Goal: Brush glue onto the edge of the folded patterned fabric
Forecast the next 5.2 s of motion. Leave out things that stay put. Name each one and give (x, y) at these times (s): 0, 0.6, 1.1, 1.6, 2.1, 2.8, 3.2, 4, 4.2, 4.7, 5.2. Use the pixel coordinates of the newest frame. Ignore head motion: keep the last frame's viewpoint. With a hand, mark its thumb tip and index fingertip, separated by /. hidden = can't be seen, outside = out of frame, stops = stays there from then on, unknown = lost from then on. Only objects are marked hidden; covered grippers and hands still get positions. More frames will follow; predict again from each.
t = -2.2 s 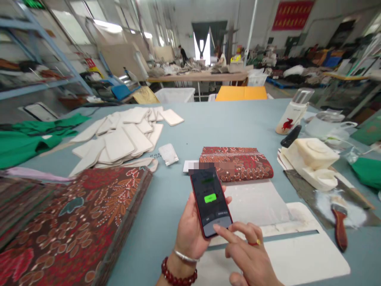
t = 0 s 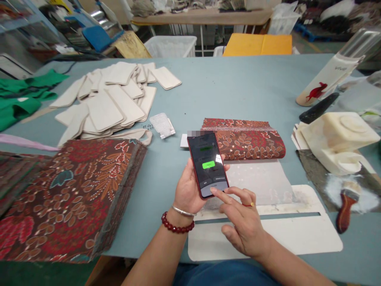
left hand: (193, 157)/(215, 151) (189, 157)/(211, 149) (190, 156)/(210, 147) (190, 157)/(211, 148) (191, 158)/(213, 149) (191, 158)/(215, 152) (191, 158)/(216, 152) (191, 158)/(213, 150) (190, 158)/(212, 150) (188, 159)/(211, 151) (187, 158)/(206, 148)
right hand: (225, 231)/(219, 215) (237, 240)/(227, 220) (246, 240)/(235, 224) (243, 240)/(232, 225) (242, 241)/(231, 224) (242, 242)/(231, 225) (243, 241)/(232, 225) (244, 242)/(232, 225) (244, 241)/(233, 225) (242, 242)/(232, 226) (240, 238)/(230, 224)

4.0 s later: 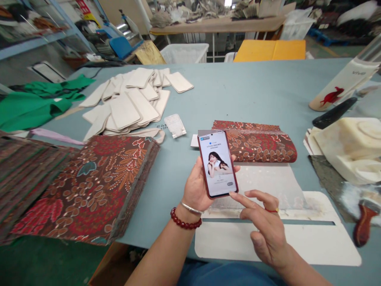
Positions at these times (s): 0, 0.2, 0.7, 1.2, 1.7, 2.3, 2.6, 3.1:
smartphone in red case: (217, 164) (217, 163) (216, 165) (212, 163) (211, 162) (209, 161) (209, 160) (190, 155)
left hand: (203, 155)/(224, 149) (201, 155)/(223, 149) (200, 157)/(221, 150) (198, 155)/(216, 147) (197, 156)/(216, 147) (195, 155)/(215, 147) (194, 154)/(214, 147) (178, 151)/(188, 145)
right hand: (253, 237)/(241, 222) (253, 237)/(241, 222) (250, 238)/(240, 223) (249, 233)/(238, 221) (244, 228)/(235, 219) (241, 223)/(234, 216) (241, 224)/(232, 215) (243, 223)/(235, 213)

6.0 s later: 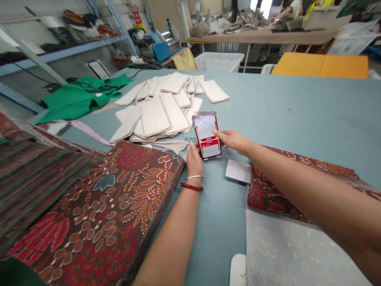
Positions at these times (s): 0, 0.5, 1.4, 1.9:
left hand: (191, 142)/(203, 142) (191, 143)/(203, 142) (199, 230)/(193, 192) outside
right hand: (211, 130)/(211, 141) (207, 140)/(208, 140) (207, 241)/(196, 201) outside/(159, 245)

